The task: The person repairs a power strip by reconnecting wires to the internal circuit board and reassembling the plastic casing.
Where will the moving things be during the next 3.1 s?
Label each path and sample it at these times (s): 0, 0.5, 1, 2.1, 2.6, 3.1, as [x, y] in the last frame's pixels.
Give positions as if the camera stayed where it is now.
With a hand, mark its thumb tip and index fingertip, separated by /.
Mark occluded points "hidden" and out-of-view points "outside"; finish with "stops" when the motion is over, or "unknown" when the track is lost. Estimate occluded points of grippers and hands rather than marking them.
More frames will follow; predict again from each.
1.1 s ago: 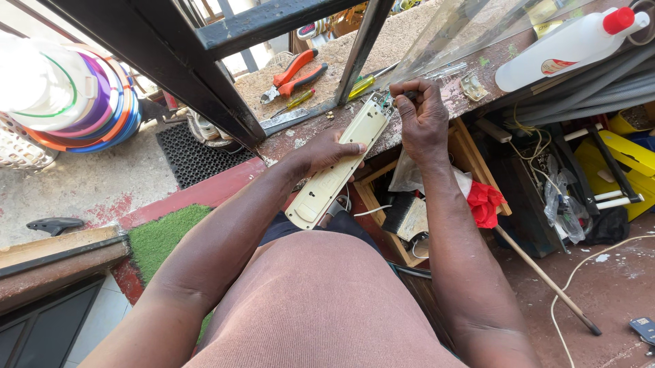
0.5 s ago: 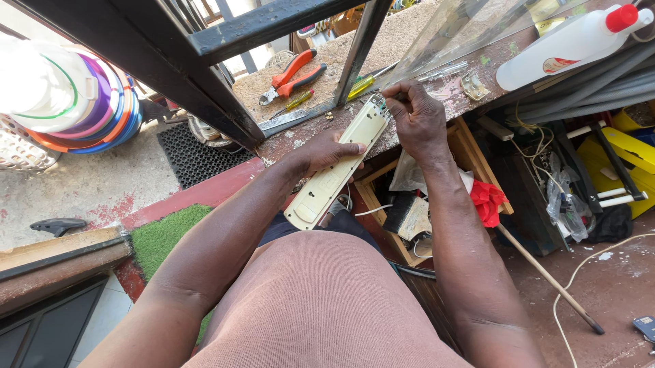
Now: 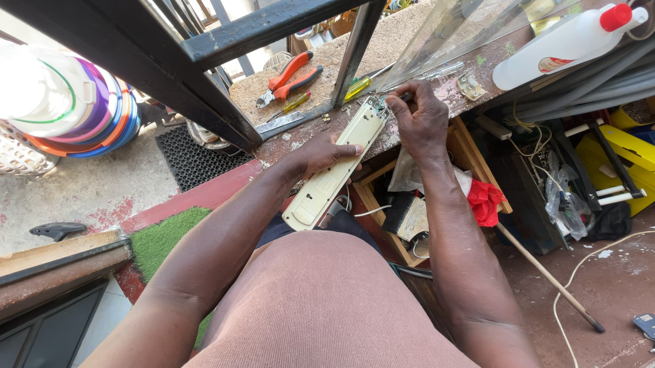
cream plastic power strip: [336, 163] [336, 162] [336, 159] [338, 154] [339, 149] [347, 138]
small thin screwdriver: [405, 97] [433, 101] [418, 112] [417, 127] [422, 131] hidden
left hand: [361, 149]/[359, 148] [364, 148]/[361, 146] [368, 151]/[362, 142] [367, 145]/[367, 136] [359, 147]/[369, 119] [362, 157]/[355, 113]
right hand: [386, 96]/[397, 94] [433, 89]/[437, 86] [424, 97]/[426, 93] [424, 99]/[423, 92] [399, 112]/[416, 123] [395, 113]/[394, 121]

